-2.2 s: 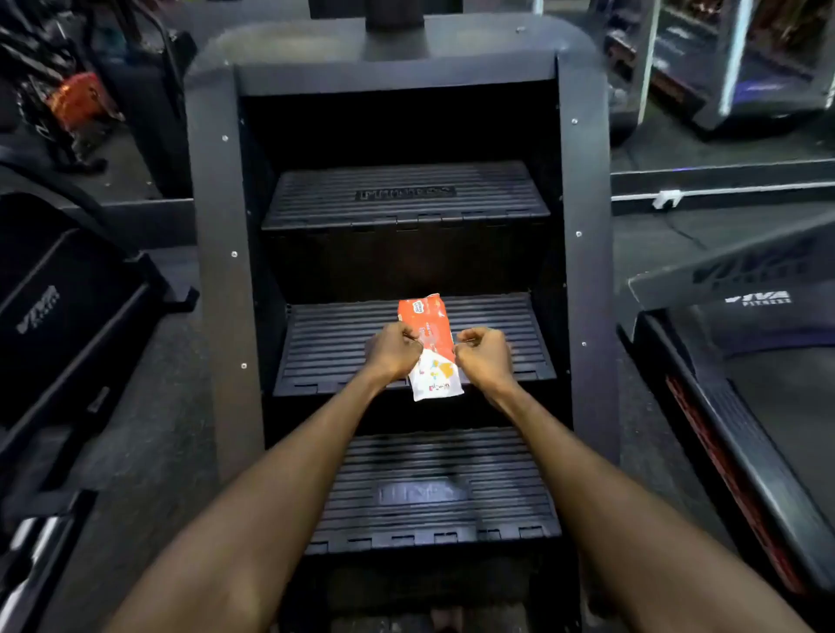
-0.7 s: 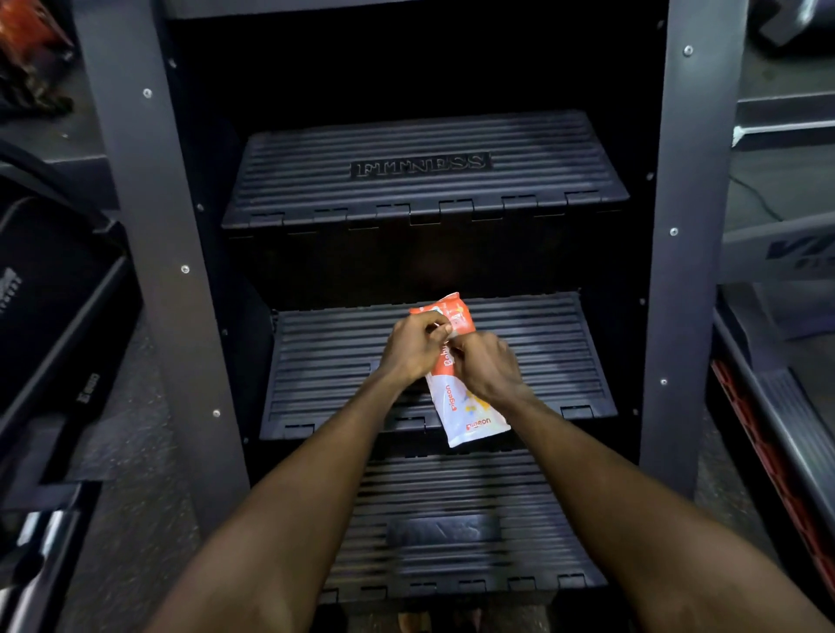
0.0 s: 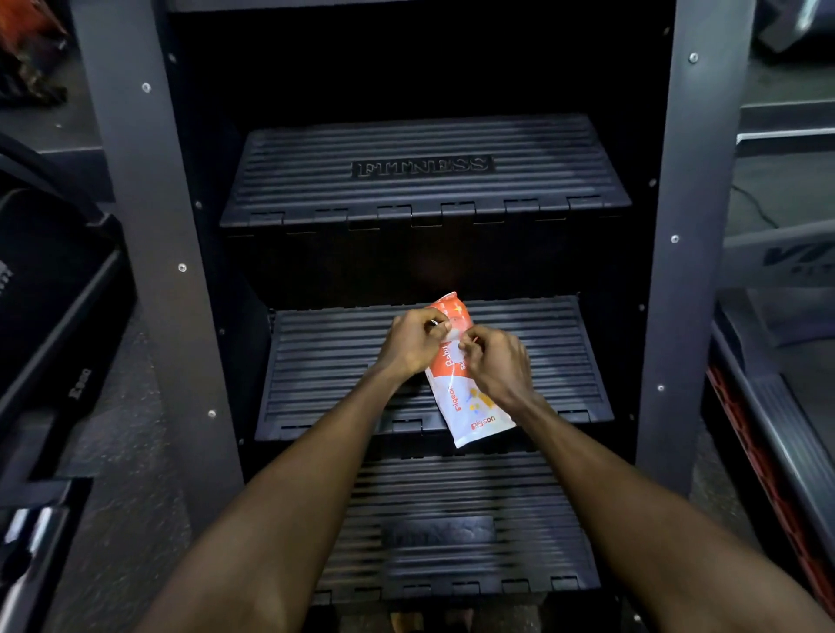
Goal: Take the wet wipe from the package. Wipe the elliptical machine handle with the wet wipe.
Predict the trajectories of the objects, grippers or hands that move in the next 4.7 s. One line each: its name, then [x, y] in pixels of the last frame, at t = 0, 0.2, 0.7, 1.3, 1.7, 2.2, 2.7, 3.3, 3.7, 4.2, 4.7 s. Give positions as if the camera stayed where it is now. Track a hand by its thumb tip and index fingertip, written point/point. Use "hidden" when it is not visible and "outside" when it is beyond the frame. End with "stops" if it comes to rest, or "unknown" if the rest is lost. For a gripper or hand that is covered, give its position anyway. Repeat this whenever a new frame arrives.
white wet wipe: [455, 351] [464, 347] [494, 331] [443, 396] [350, 534] outside hidden hidden hidden hidden hidden
left hand: [445, 325]/[449, 327] [451, 326]/[455, 331] [463, 354]/[466, 347] [438, 365]/[434, 359] [228, 488]/[260, 501] unknown
right hand: [468, 343]/[466, 347] [483, 335]/[474, 340] [530, 307]/[524, 304] [462, 386]/[439, 362] [350, 535]/[329, 498] outside unknown

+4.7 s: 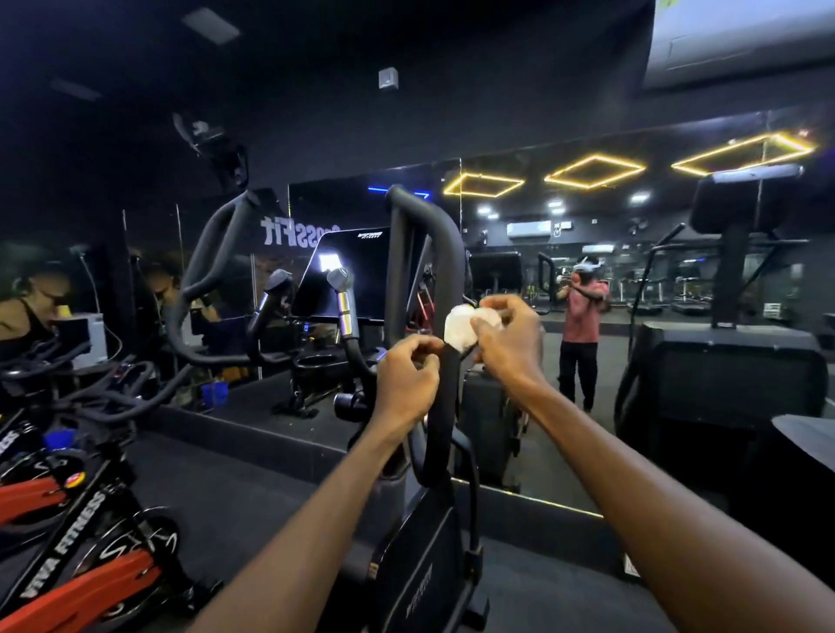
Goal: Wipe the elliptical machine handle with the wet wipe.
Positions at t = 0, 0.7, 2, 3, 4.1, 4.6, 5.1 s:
white wet wipe: [466, 326] [443, 290] [426, 380] [456, 352] [456, 264] [444, 244] [437, 253]
left hand: [431, 358]/[445, 343] [423, 311]/[434, 308] [407, 313]/[423, 317] [424, 316]/[433, 316] [428, 301]/[443, 299] [425, 291]/[439, 292] [406, 286]/[413, 266]
right hand: [475, 314]/[478, 298] [447, 284]/[445, 276] [440, 369]/[437, 368] [463, 348]/[458, 341] [465, 269]/[458, 259] [450, 260]/[447, 257] [445, 264]/[437, 263]

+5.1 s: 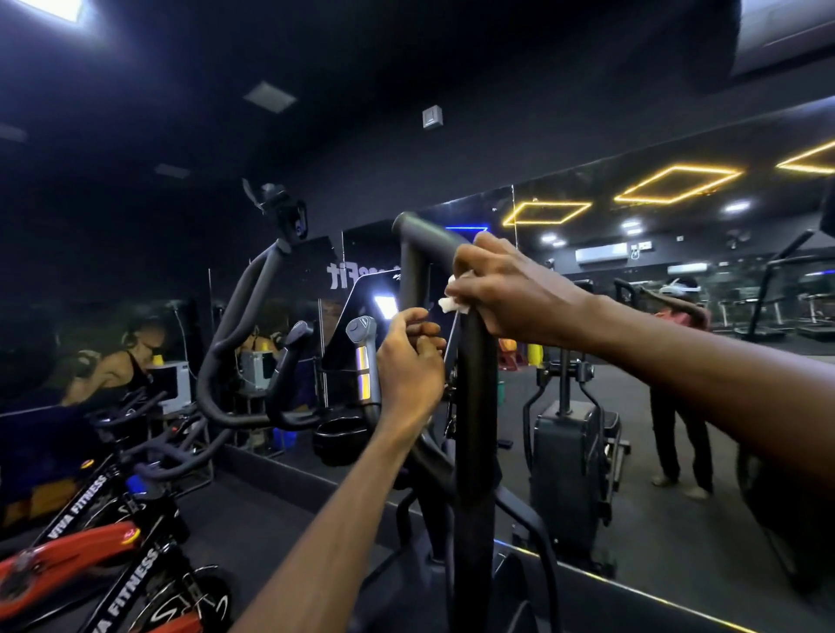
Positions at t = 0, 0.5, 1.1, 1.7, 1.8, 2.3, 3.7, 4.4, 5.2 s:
white wet wipe: [455, 296] [451, 267] [445, 265] [403, 233] [413, 236] [406, 208] [487, 305] [485, 417] [450, 518]
left hand: [419, 343]/[428, 316] [440, 315]/[429, 296] [425, 295]/[418, 278] [424, 278]/[406, 239] [424, 275]/[406, 237] [420, 271]/[404, 242] [449, 294]/[449, 269] [467, 381]/[458, 356] [431, 492]/[437, 490]
right hand: [468, 313]/[457, 311] [460, 270]/[449, 271] [441, 256]/[444, 253] [411, 240]/[411, 233] [414, 241]/[417, 235] [420, 209]/[410, 214] [499, 306]/[494, 301] [506, 433]/[497, 423] [479, 529]/[473, 522]

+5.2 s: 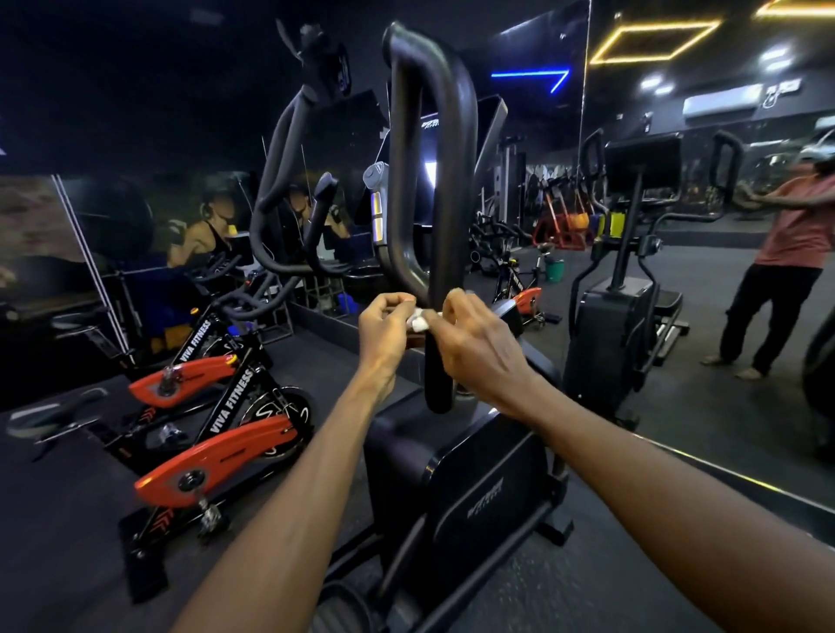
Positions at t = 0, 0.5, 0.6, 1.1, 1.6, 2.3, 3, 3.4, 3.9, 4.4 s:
white wet wipe: [419, 320] [431, 376] [448, 328] [467, 307] [465, 252] [476, 196] [481, 95] [468, 63] [443, 40] [416, 25]
left hand: [411, 305]/[415, 302] [417, 320]/[419, 317] [417, 320]/[419, 316] [409, 287]/[424, 271] [426, 218]/[434, 210] [439, 161]/[441, 160] [456, 99]/[451, 78] [456, 73]/[458, 56] [430, 44]/[432, 39] [428, 44]/[409, 53]
right hand: [442, 329]/[438, 324] [455, 363]/[439, 352] [478, 330]/[461, 316] [466, 322]/[459, 303] [476, 271]/[471, 250] [485, 207]/[482, 191] [483, 112]/[480, 106] [476, 66]/[470, 57] [441, 51]/[438, 35] [422, 28]/[415, 17]

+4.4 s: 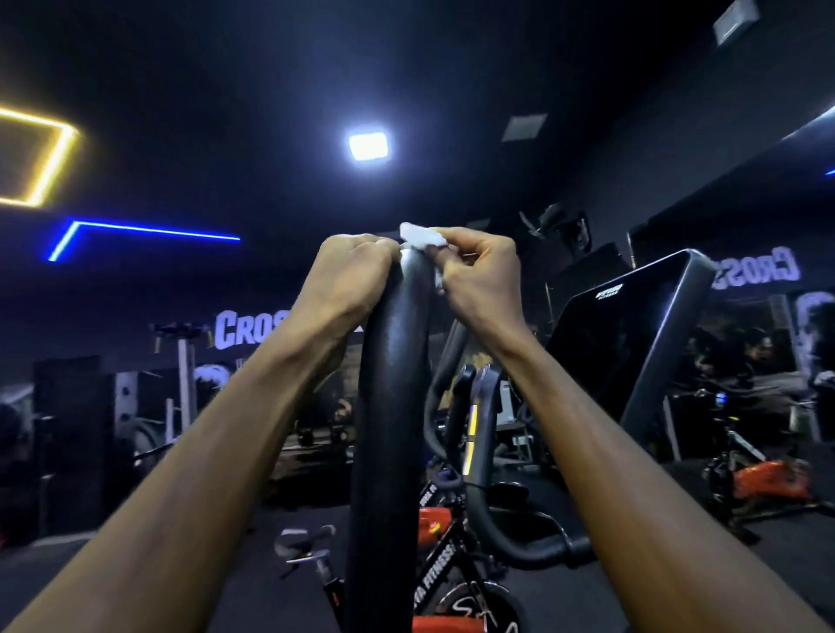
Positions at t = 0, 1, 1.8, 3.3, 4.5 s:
white wet wipe: [423, 239] [431, 331] [392, 552] outside outside
left hand: [396, 266]/[402, 274] [378, 281]/[416, 293] [355, 386]/[404, 404] [356, 564]/[385, 531] outside
right hand: [430, 240]/[422, 231] [423, 345]/[442, 344] [435, 565]/[406, 541] outside outside

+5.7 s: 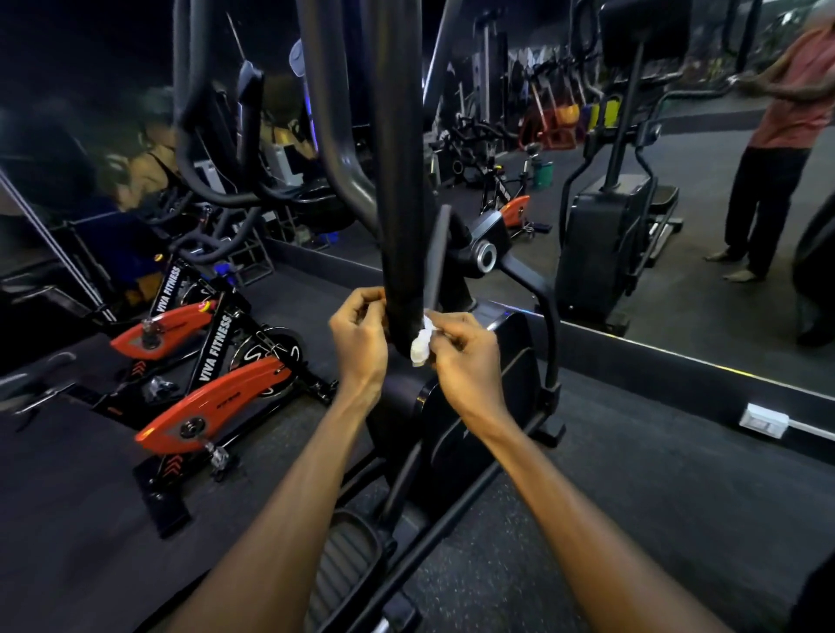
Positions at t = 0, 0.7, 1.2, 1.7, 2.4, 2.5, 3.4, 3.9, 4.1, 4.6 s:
white wet wipe: [423, 342] [411, 312] [416, 279] [421, 251] [423, 233] [422, 234] [426, 219] [452, 225] [458, 233] [427, 228]
right hand: [434, 337]/[420, 317] [435, 316]/[412, 314] unknown

